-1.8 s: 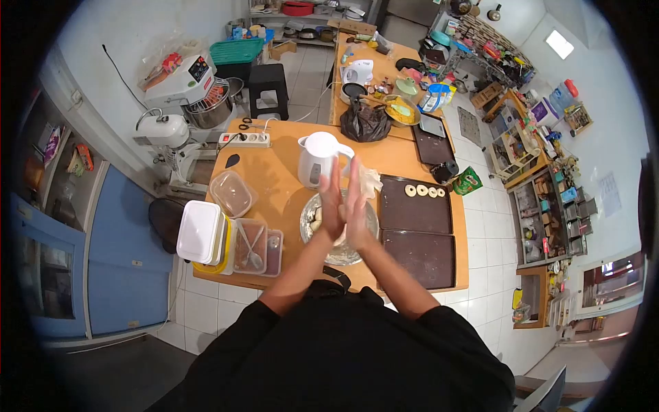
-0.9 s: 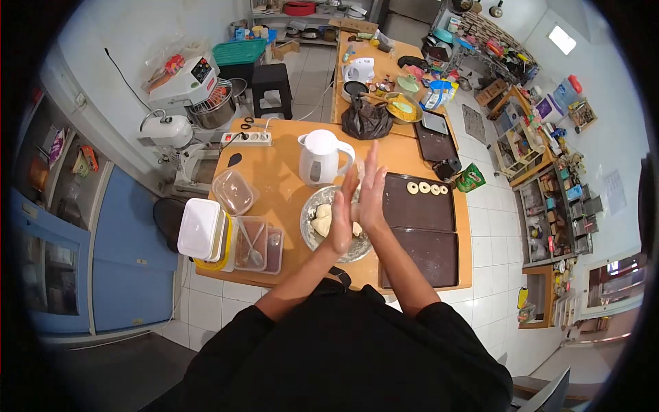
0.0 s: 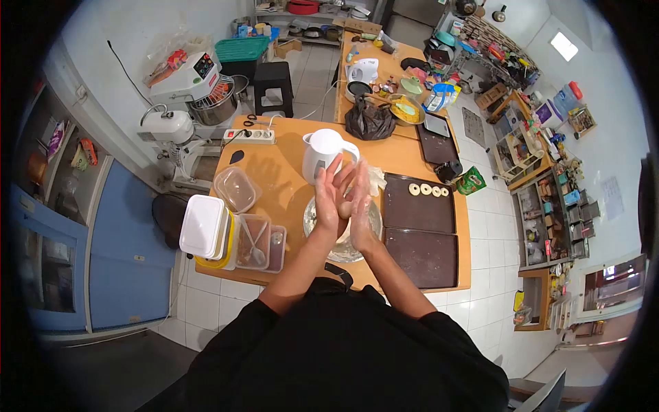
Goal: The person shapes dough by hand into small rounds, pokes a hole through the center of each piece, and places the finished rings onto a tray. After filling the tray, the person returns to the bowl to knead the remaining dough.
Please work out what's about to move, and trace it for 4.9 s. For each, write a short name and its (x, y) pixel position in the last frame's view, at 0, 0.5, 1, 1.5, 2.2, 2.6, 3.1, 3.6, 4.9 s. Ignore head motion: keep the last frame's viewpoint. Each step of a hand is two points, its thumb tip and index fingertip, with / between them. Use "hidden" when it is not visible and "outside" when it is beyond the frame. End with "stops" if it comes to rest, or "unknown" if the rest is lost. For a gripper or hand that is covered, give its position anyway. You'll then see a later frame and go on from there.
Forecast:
small pale dough piece: (345, 209) (335, 211) (331, 205) (335, 204) (337, 207) (336, 208) (335, 213) hidden (353, 220)
left hand: (321, 169)/(343, 160) (312, 176)/(327, 203) (296, 177)/(328, 180) (309, 179)/(344, 177) (321, 178)/(344, 177) (317, 179)/(345, 174) (310, 183)/(350, 171) (319, 179)/(344, 159) (332, 177)/(356, 162)
right hand: (364, 194)/(367, 162) (406, 190)/(391, 164) (353, 208)/(358, 207) (338, 213)/(346, 213) (342, 212)/(343, 211) (342, 216)/(352, 213) (341, 218)/(352, 203) (342, 204)/(353, 164) (373, 188)/(367, 164)

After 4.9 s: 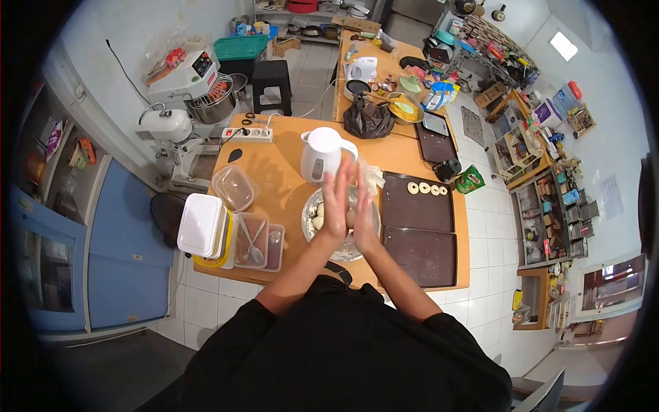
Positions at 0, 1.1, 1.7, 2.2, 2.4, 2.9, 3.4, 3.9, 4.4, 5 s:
small pale dough piece: (351, 218) hidden (356, 221) (354, 210) (361, 210) (352, 210) (367, 211) (354, 208) (363, 208) (332, 208)
left hand: (330, 175)/(354, 160) (313, 187)/(331, 175) (326, 181)/(345, 159) (332, 186)/(348, 160) (344, 193)/(356, 162) (340, 181)/(349, 151) (361, 206)/(354, 162) (350, 180)/(353, 150) (335, 189)/(360, 169) (304, 175)/(324, 201)
right hand: (371, 186)/(365, 162) (383, 180)/(368, 194) (354, 201)/(358, 170) (384, 180)/(379, 155) (386, 179)/(381, 154) (379, 195)/(378, 161) (395, 191)/(395, 154) (370, 204)/(381, 167) (383, 181)/(375, 155) (400, 197)/(396, 158)

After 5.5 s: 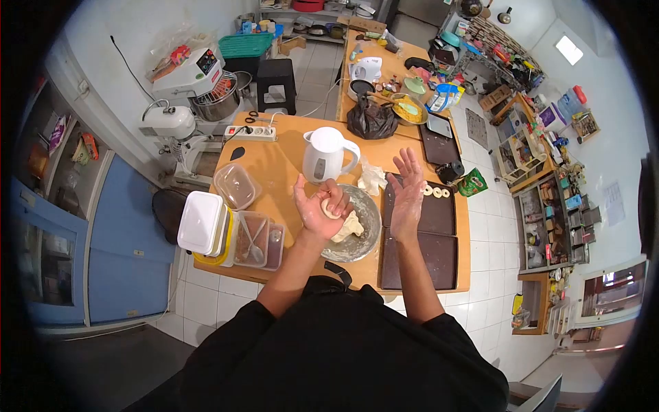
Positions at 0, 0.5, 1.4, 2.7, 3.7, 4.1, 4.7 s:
small pale dough piece: (331, 208) (338, 213) (352, 221) hidden (350, 225) (344, 229) (355, 231)
left hand: (298, 173)/(325, 197) (321, 181)/(369, 174) (316, 183)/(359, 169) (324, 187)/(375, 181) (317, 187)/(363, 177) (312, 183)/(364, 173) (323, 186)/(370, 180)
right hand: (426, 181)/(410, 148) (352, 180)/(356, 143) (375, 181)/(367, 164) (358, 181)/(359, 163) (368, 197)/(366, 174) (352, 204)/(360, 176) (380, 174)/(377, 160)

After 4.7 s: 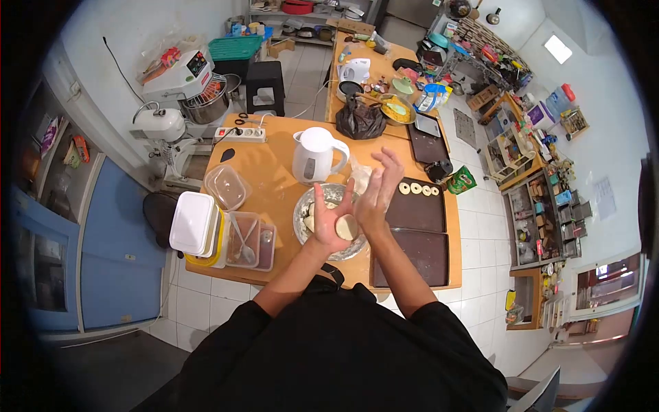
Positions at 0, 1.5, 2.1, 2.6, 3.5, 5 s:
small pale dough piece: (347, 227) hidden (343, 225) (336, 221) (326, 216) (324, 219)
left hand: (314, 183)/(360, 176) (314, 185)/(355, 173) (303, 184)/(350, 169) (317, 187)/(363, 180) (285, 182)/(329, 167) (288, 187)/(331, 174)
right hand: (371, 170)/(367, 156) (352, 181)/(352, 164) (353, 200)/(354, 175) (351, 182)/(349, 167) (332, 239)/(334, 217) (324, 247)/(329, 211)

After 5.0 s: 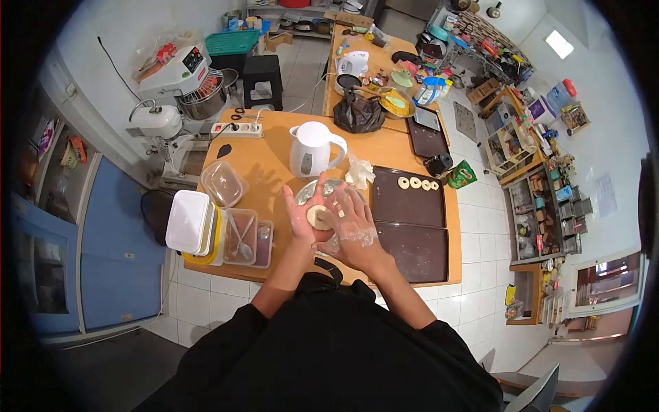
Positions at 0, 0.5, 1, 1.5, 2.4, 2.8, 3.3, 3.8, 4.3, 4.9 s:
small pale dough piece: (319, 216) (322, 215) (324, 218) (341, 214) (346, 203) (342, 201) (345, 202) (346, 202) (338, 204) (343, 203)
left hand: (283, 184)/(327, 170) (287, 182)/(329, 172) (288, 185)/(328, 173) (306, 182)/(333, 178) (344, 205)/(345, 202) (336, 200)/(335, 195) (338, 205)/(337, 191) (338, 203)/(338, 189) (337, 206)/(336, 198) (340, 208)/(340, 195)
right hand: (320, 245)/(324, 208) (320, 245)/(328, 212) (322, 246)/(330, 217) (336, 229)/(336, 214) (356, 207)/(345, 199) (353, 206)/(343, 198) (353, 203)/(347, 200) (356, 203)/(347, 199) (345, 210)/(344, 204) (351, 203)/(348, 199)

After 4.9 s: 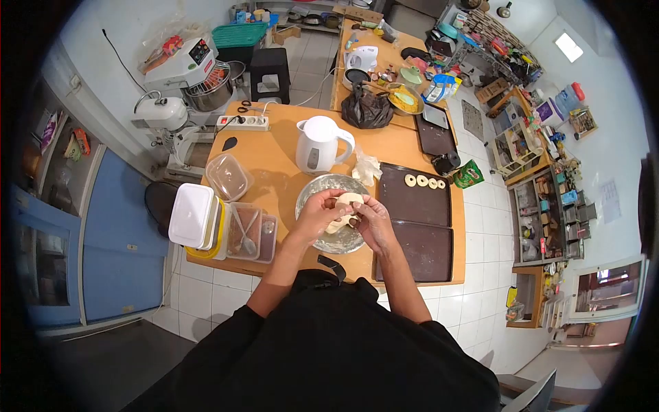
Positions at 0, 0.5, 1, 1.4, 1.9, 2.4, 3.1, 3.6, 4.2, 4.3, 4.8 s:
small pale dough piece: (350, 201) (345, 201) (346, 201) (346, 201) (346, 207) (356, 210) (364, 197) (387, 185) (405, 176) (405, 176) (399, 176)
left hand: (347, 206)/(347, 192) (342, 202)/(343, 193) (340, 199)/(342, 190) (342, 203)/(341, 190) (345, 209)/(345, 196) (353, 209)/(354, 197) (359, 198)/(358, 189) (381, 185)/(381, 178) (403, 172)/(402, 169) stops
right hand: (358, 201)/(355, 196) (351, 202)/(348, 200) (358, 202)/(353, 197) (355, 204)/(350, 200) (359, 209)/(354, 199) (365, 213)/(365, 206) (371, 198)/(370, 191) (394, 186)/(393, 181) (410, 178)/(410, 176) (408, 178)/(409, 176) (404, 180)/(406, 178)

